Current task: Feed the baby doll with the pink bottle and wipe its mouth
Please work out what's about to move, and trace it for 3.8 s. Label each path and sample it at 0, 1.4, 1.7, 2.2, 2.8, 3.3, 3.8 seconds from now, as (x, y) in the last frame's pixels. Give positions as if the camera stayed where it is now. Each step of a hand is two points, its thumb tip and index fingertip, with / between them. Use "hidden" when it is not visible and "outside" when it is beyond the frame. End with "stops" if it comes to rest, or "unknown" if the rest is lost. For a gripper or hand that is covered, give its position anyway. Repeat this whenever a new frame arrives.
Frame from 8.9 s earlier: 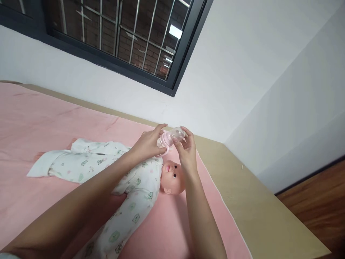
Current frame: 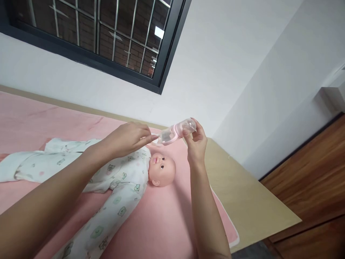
pink baby bottle: (170, 135) (148, 143) (148, 144) (143, 125) (119, 124) (114, 131) (114, 130)
clear bottle cap: (189, 126) (163, 140) (164, 142) (184, 139) (181, 153) (181, 152) (182, 156)
left hand: (158, 137)/(150, 143) (141, 148)/(158, 136) (141, 148)/(156, 141) (143, 133)/(143, 117) (127, 124)/(118, 115) (121, 132)/(113, 125) (116, 134)/(107, 121)
right hand: (184, 128)/(191, 118) (155, 145)/(158, 132) (156, 146)/(158, 133) (179, 140)/(182, 130) (181, 155)/(183, 148) (180, 151)/(184, 148) (172, 156)/(167, 150)

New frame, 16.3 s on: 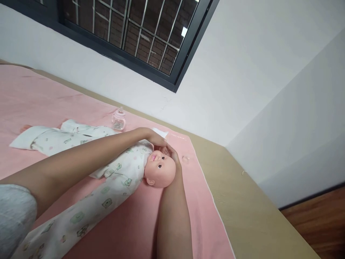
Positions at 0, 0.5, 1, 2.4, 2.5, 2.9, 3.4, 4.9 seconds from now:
white tissue: (161, 133) (161, 133) (161, 133) (160, 136) (159, 136) (145, 153) (146, 163) (154, 152)

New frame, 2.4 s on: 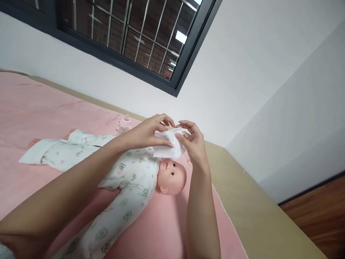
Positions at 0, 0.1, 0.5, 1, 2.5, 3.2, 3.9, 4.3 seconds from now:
white tissue: (169, 143) (168, 143) (155, 160) (155, 170) (161, 158) (160, 165) (160, 160) (158, 166)
left hand: (174, 144)/(172, 142) (178, 142)/(176, 140) (165, 157)/(158, 155) (160, 165)/(158, 165) (158, 151)/(161, 155) (162, 159)/(160, 162) (162, 154)/(163, 158) (158, 160)/(158, 163)
right hand: (176, 132)/(179, 122) (173, 132)/(176, 121) (177, 134)/(177, 129) (171, 150)/(172, 148) (172, 153)/(172, 151) stops

